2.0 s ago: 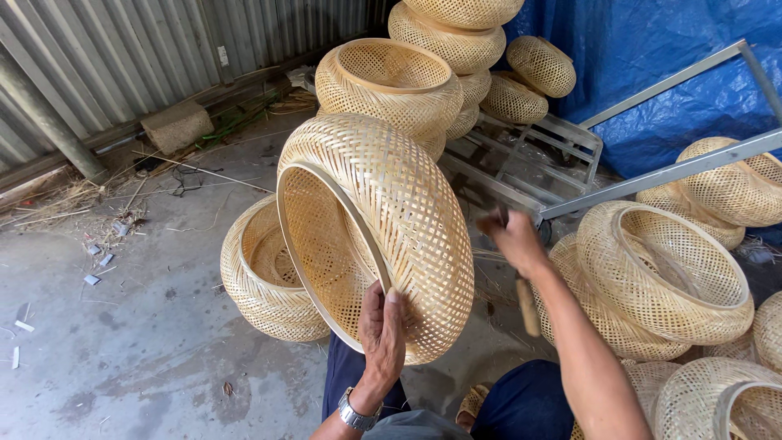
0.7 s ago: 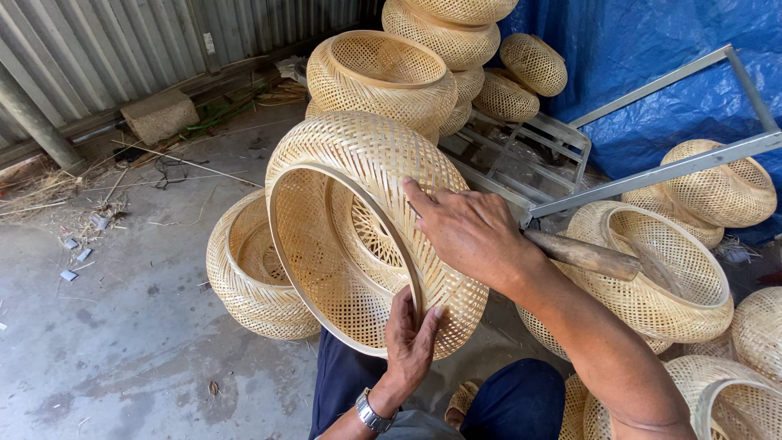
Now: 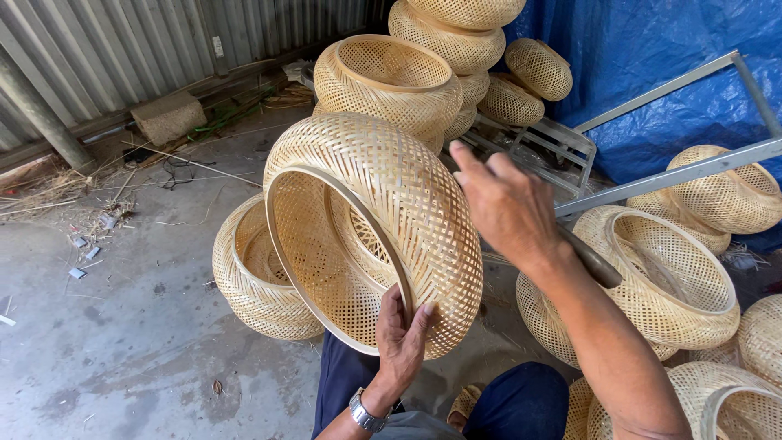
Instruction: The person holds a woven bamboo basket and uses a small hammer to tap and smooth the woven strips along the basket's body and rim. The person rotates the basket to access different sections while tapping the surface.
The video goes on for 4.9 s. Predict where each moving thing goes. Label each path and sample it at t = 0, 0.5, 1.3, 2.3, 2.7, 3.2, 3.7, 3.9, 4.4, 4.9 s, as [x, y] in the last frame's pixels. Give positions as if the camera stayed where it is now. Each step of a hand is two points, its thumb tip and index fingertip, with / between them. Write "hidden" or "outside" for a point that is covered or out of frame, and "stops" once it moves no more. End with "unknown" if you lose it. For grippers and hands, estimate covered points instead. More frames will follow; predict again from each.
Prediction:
round woven bamboo basket: [373, 236] [372, 234] [376, 229] [369, 230] [364, 224] [380, 230] [390, 235] [392, 234] [396, 228] [396, 235]
wooden-handled knife tool: [556, 232] [520, 293] [521, 251] [548, 230] [518, 277] [484, 311] [479, 297] [474, 290] [467, 271] [473, 264]
left hand: [429, 306]/[414, 283] [397, 294]/[401, 277] [420, 294]/[423, 276] [420, 293]/[422, 271] [393, 276]/[395, 259] [355, 236]/[371, 232] [346, 197]/[359, 193] [345, 192]/[360, 189] [350, 228]/[359, 216] [350, 207]/[361, 197]
right hand: [459, 178]/[456, 147] [483, 226]/[481, 244] [429, 237]/[427, 190] [453, 167]/[451, 138] [479, 230]/[481, 216] [475, 253]/[457, 261] [465, 253]/[457, 257] [463, 242]/[456, 251] [457, 223]/[455, 231] [470, 203]/[458, 218]

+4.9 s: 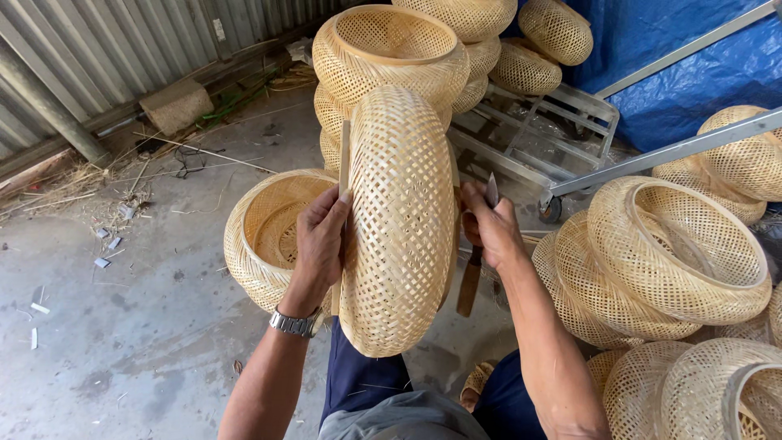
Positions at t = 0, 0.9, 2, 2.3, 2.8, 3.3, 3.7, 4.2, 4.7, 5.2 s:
round woven bamboo basket: [396, 220] [391, 236] [387, 235] [384, 223] [381, 210] [389, 200] [387, 213] [397, 204] [399, 186] [415, 184]
wooden-handled knife tool: [478, 248] [544, 186] [545, 231] [518, 258] [455, 292] [456, 257] [462, 243] [470, 225] [468, 267] [474, 278]
left hand: [346, 193]/[357, 181] [338, 216]/[352, 200] [329, 211]/[344, 198] [326, 193]/[340, 180] [326, 180]/[339, 169] [328, 186]/[341, 177] [324, 174]/[340, 165] [329, 235]/[339, 259] [339, 195]/[352, 207] [352, 154]/[370, 163]
right hand: [473, 184]/[462, 200] [441, 207]/[418, 158] [469, 215]/[447, 191] [488, 209]/[486, 200] [442, 254]/[434, 255] [449, 213]/[439, 210] [450, 192]/[442, 202] [460, 173]/[450, 177] [459, 209]/[454, 227] [467, 232]/[460, 236]

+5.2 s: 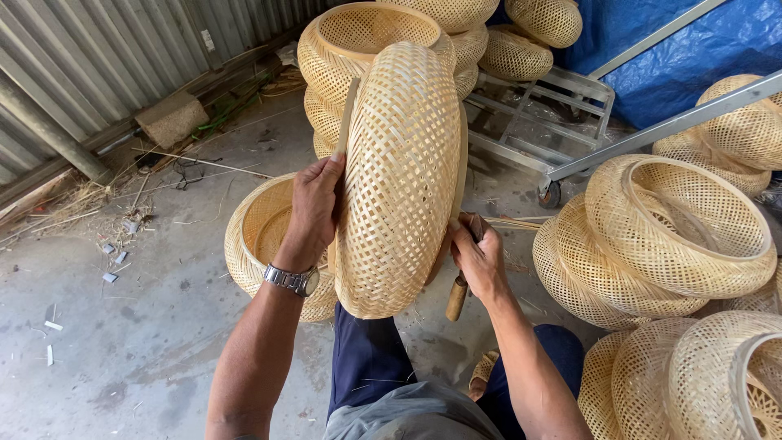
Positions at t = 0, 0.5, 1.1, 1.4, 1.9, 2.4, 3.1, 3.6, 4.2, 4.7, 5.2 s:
round woven bamboo basket: [400, 180] [395, 171] [400, 166] [404, 171] [402, 183] [406, 184] [388, 220] [376, 234] [357, 242] [357, 248] [462, 223]
wooden-handled knife tool: [466, 269] [489, 285] [487, 256] [492, 256] [503, 262] [511, 282] [567, 222] [543, 244] [497, 278] [466, 287] [614, 306]
left hand: [335, 155]/[354, 162] [323, 150]/[341, 152] [325, 152]/[343, 153] [331, 157]/[349, 157] [335, 159]/[352, 160] [335, 150]/[355, 152] [306, 163]/[326, 178] [301, 181]/[316, 185] [279, 187]/[297, 185] [273, 236]/[292, 185] [328, 175]/[357, 178]
right hand: [456, 224]/[449, 229] [483, 228]/[467, 203] [453, 242]/[460, 199] [459, 232]/[462, 207] [480, 245]/[482, 214] [446, 265]/[448, 235] [523, 220]/[544, 149] [503, 213]/[515, 164] [494, 222]/[488, 232] [473, 231]/[466, 246] [610, 232]/[608, 229]

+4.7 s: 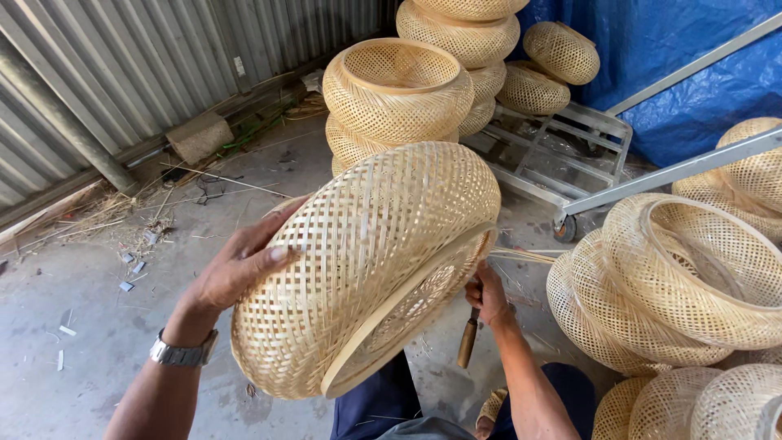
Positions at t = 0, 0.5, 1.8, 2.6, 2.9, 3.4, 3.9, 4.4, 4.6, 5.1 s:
round woven bamboo basket: [365, 269] [472, 249] [525, 260] [526, 257] [528, 257] stops
wooden-handled knife tool: [474, 313] [628, 343] outside outside outside outside outside outside outside [775, 335]
left hand: [284, 258]/[305, 206] [341, 196]/[369, 199] [416, 181]/[443, 165] [426, 188]/[433, 156] [430, 187]/[436, 155] [435, 191]/[437, 156] stops
right hand: [483, 255]/[476, 271] [625, 266]/[623, 262] [637, 414]/[603, 402] [706, 336]/[742, 290] [656, 297]/[670, 232] [643, 289]/[631, 242] [753, 230]/[769, 194] [752, 244]/outside [734, 252]/[762, 209] [659, 294]/[676, 237]

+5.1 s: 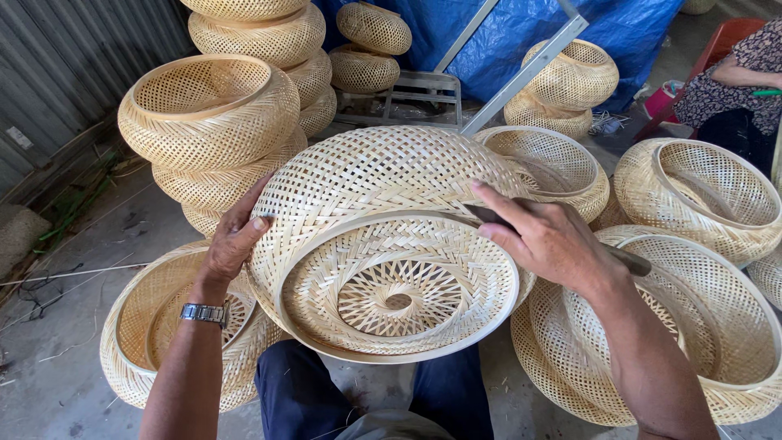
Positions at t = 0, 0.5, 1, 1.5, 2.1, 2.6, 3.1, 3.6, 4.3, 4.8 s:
round woven bamboo basket: [391, 243] [393, 244] [394, 245] [406, 243] [404, 246] [358, 241] [320, 284] [302, 288] [295, 294] [292, 297]
wooden-handled knife tool: [560, 238] [560, 241] [530, 228] [530, 218] [585, 278] [519, 321] [479, 354] [538, 305] [427, 233] [422, 233]
left hand: [265, 220]/[270, 178] [271, 219]/[273, 175] [276, 215]/[282, 169] [278, 196]/[290, 166] [273, 207]/[285, 181] [235, 160]/[254, 143] [247, 199]/[245, 188] [241, 209]/[242, 191] [247, 213]/[242, 196] [246, 216]/[244, 197]
right hand: [483, 236]/[476, 185] [478, 231]/[458, 195] [497, 213]/[491, 175] [508, 209]/[504, 174] [559, 240]/[569, 203] [505, 282]/[498, 250] [454, 315]/[451, 308] [505, 258]/[510, 244] [342, 263]/[316, 219] [343, 263]/[297, 234]

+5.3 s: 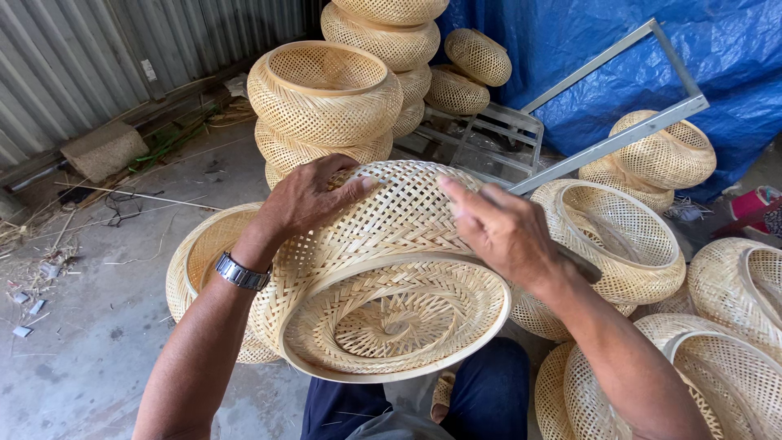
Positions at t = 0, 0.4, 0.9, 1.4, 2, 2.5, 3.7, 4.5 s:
wooden-handled knife tool: [538, 242] [554, 234] [532, 237] [531, 220] [534, 221] [538, 271] [530, 271] [488, 301]
left hand: [370, 187]/[355, 170] [368, 189]/[353, 170] [372, 193]/[355, 173] [361, 182]/[353, 165] [298, 244]/[306, 197] [300, 241]/[307, 198] [298, 239]/[303, 197] [302, 237]/[301, 194]
right hand: [453, 210]/[444, 182] [462, 208]/[452, 159] [441, 245]/[410, 218] [455, 214]/[470, 170] [469, 201]/[476, 164] [448, 271]/[435, 220] [441, 266]/[421, 222] [395, 291]/[373, 268]

